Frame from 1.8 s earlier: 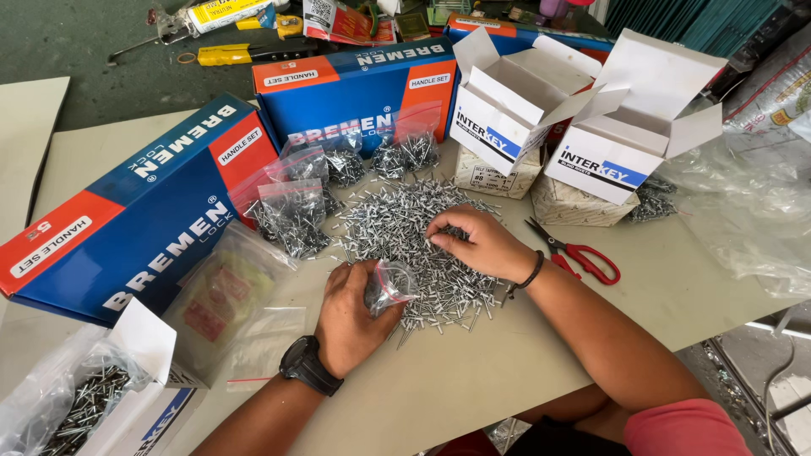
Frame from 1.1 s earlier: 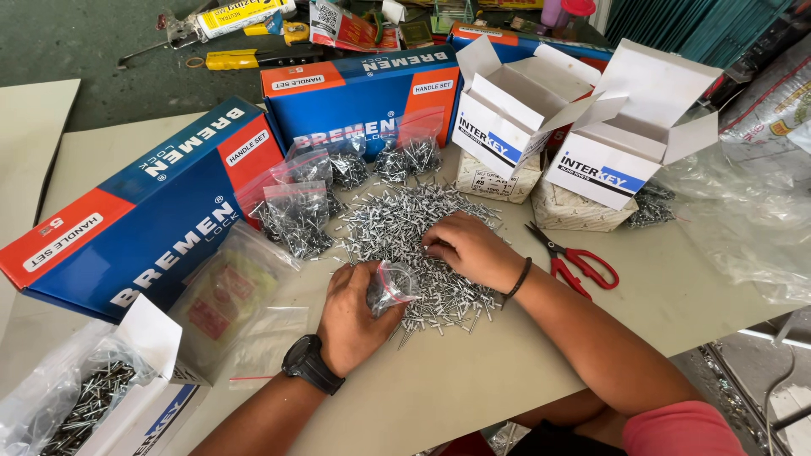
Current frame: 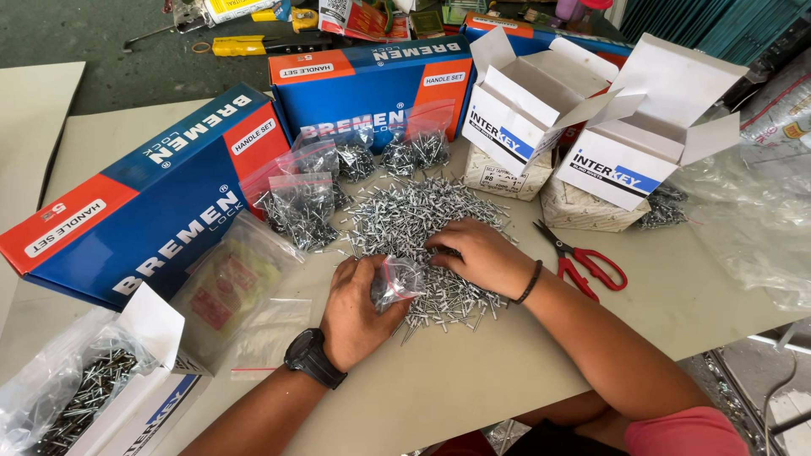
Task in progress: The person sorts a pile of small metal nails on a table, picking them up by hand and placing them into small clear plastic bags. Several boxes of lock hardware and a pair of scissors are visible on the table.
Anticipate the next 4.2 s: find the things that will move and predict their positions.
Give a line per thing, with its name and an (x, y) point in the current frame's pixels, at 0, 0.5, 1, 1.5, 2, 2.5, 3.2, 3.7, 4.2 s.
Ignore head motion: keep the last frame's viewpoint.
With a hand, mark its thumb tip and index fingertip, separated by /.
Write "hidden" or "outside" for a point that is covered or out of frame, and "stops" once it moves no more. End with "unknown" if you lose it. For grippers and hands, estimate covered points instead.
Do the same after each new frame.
small clear zip bag of nails: (397, 282) (376, 281) (387, 282) stops
left hand: (406, 297)/(386, 268) (395, 292)/(371, 259) (410, 297)/(378, 249) stops
right hand: (426, 257)/(426, 246) (432, 251)/(428, 248) (451, 208)/(448, 202) (416, 277)/(413, 255) (438, 233)/(432, 232) (412, 263)/(403, 262) (436, 243)/(427, 241) (436, 238)/(428, 229) (432, 263)/(424, 237)

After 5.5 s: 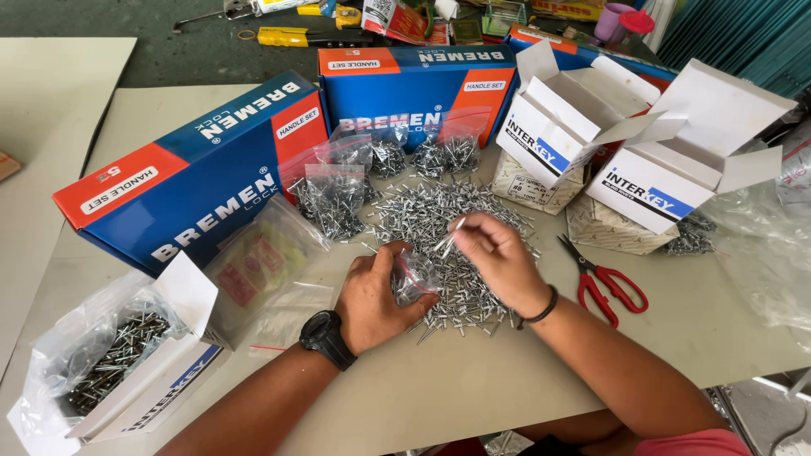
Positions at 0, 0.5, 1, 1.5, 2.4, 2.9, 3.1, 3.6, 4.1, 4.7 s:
small silver nail: hidden hidden (458, 232) (438, 243) hidden hidden hidden hidden hidden hidden
right hand: (457, 237)/(450, 233) (458, 255)/(451, 245) (463, 238)/(455, 235) (444, 245)/(428, 241) (471, 251)/(461, 248) (479, 238)/(478, 244) (477, 230)/(477, 236) (468, 236)/(451, 223) (461, 250)/(457, 246) (467, 234)/(463, 224)

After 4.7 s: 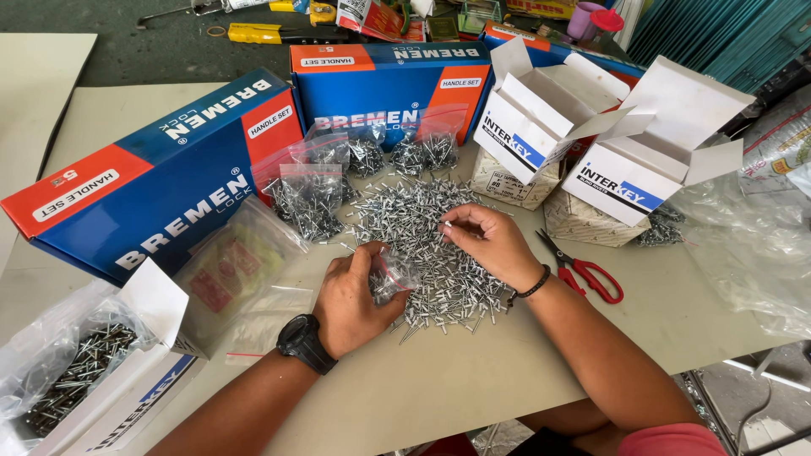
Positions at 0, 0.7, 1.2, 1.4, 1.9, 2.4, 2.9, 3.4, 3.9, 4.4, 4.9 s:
small clear zip bag of nails: (390, 276) (391, 276) (390, 274) (391, 274) (391, 276) (393, 273) (387, 273) (363, 261) (380, 267) (371, 267) (381, 175)
small silver nail: hidden hidden hidden (439, 239) (444, 221) (402, 259) hidden hidden hidden hidden hidden
small silver nail: hidden hidden hidden hidden hidden hidden hidden (422, 282) (433, 228) hidden hidden
left hand: (404, 297)/(385, 249) (404, 297)/(385, 250) (404, 297)/(384, 248) (404, 296)/(384, 248) (405, 299)/(385, 248) (405, 298)/(385, 249) (401, 289)/(378, 247) (385, 267)/(347, 233) (404, 283)/(362, 229) (398, 284)/(345, 213) (404, 173)/(379, 139)
right hand: (447, 231)/(443, 221) (444, 239)/(431, 228) (439, 247)/(434, 248) (444, 239)/(437, 236) (450, 223)/(446, 215) (418, 264)/(406, 254) (432, 293)/(437, 290) (425, 283)/(425, 282) (437, 231)/(433, 223) (387, 279)/(385, 277) (419, 148)/(427, 89)

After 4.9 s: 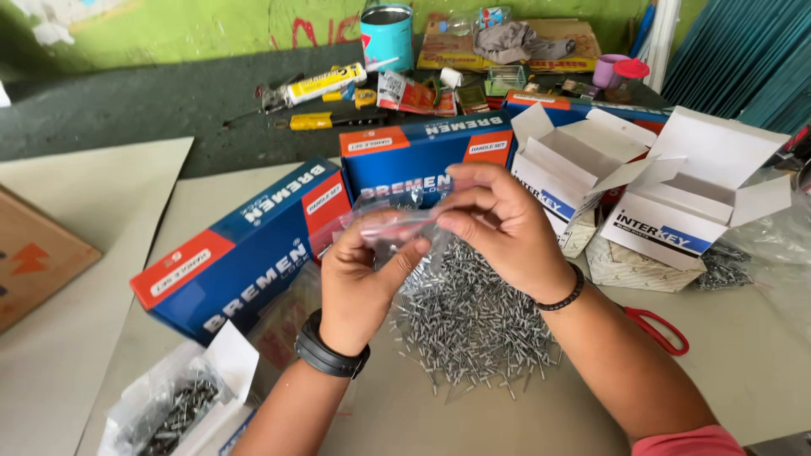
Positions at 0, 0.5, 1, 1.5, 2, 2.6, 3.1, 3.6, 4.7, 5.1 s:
small clear zip bag of nails: (412, 247) (425, 238) (425, 235) (426, 235) (426, 239) (429, 244) (431, 247) (431, 247) (443, 255) (437, 253)
left hand: (431, 245)/(409, 217) (427, 215)/(421, 203) (430, 213)/(427, 204) (433, 217)/(428, 209) (432, 219)/(426, 214) (435, 223)/(430, 218) (440, 228)/(433, 221) (441, 227)/(437, 219) (455, 235)/(449, 224) (449, 235)/(442, 229)
right hand: (443, 222)/(446, 174) (440, 210)/(434, 203) (440, 203)/(433, 195) (443, 203)/(441, 193) (450, 209)/(449, 200) (460, 211)/(457, 207) (456, 216)/(452, 210) (461, 218)/(458, 211) (459, 231)/(456, 224) (454, 233)/(449, 223)

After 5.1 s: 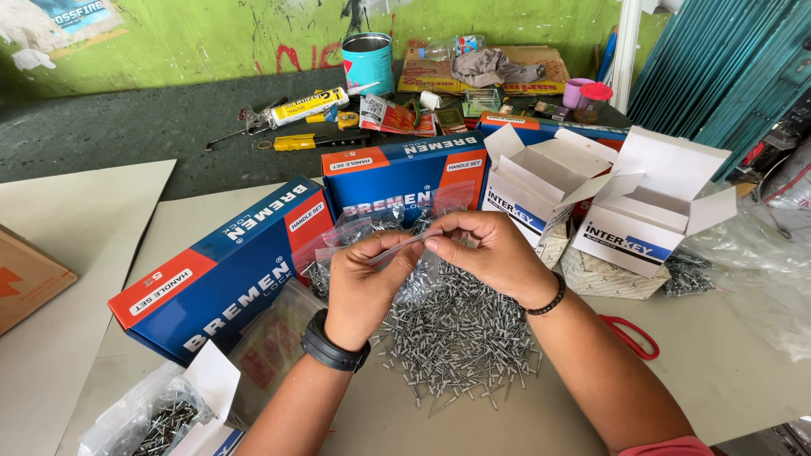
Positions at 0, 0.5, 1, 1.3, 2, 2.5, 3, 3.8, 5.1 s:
small clear zip bag of nails: (414, 266) (409, 275) (432, 259) (419, 259) (427, 283) (427, 288) (421, 300) (423, 301) (425, 274)
left hand: (425, 248)/(419, 242) (419, 258)/(418, 251) (394, 249)/(397, 244) (389, 240)/(395, 233) (425, 268)/(427, 262) (417, 275)/(419, 272) (417, 284)/(417, 282) (410, 286)/(412, 285) (440, 262)/(449, 249)
right hand: (430, 246)/(425, 237) (433, 251)/(428, 238) (462, 226)/(459, 219) (460, 228)/(455, 221) (439, 262)/(429, 259) (440, 263)/(432, 263) (437, 273)/(427, 270) (444, 268)/(436, 266) (448, 237)/(439, 229)

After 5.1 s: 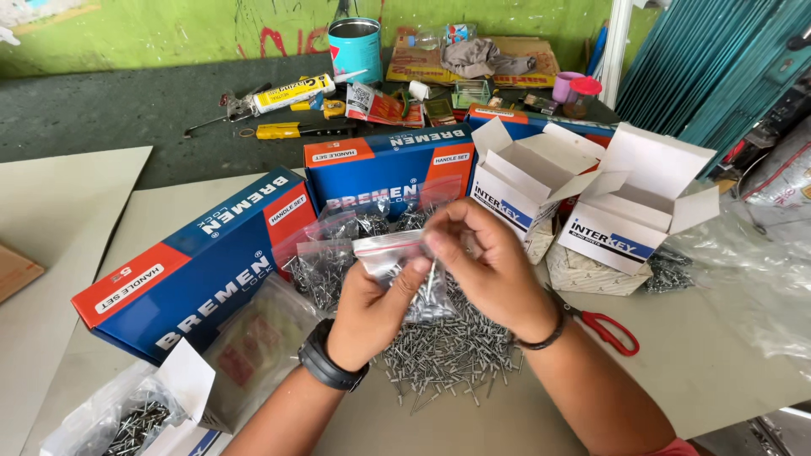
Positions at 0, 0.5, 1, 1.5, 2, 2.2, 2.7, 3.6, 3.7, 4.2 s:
small clear zip bag of nails: (408, 274) (402, 274) (406, 275) (409, 278) (410, 283) (408, 282) (414, 290) (326, 247) (292, 233) (244, 234)
left hand: (424, 261)/(434, 247) (410, 264)/(419, 270) (410, 265)/(419, 270) (414, 270)/(431, 261) (415, 276)/(433, 265) (416, 276)/(430, 264) (395, 276)/(430, 259) (298, 223)/(318, 219) (254, 214)/(276, 222) (194, 209)/(227, 212)
right hand: (432, 235)/(424, 227) (446, 257)/(395, 240) (430, 260)/(389, 249) (439, 267)/(384, 265) (437, 266)/(390, 251) (437, 269)/(391, 251) (447, 256)/(388, 244) (478, 195)/(435, 189) (419, 221)/(398, 220) (377, 267)/(375, 255)

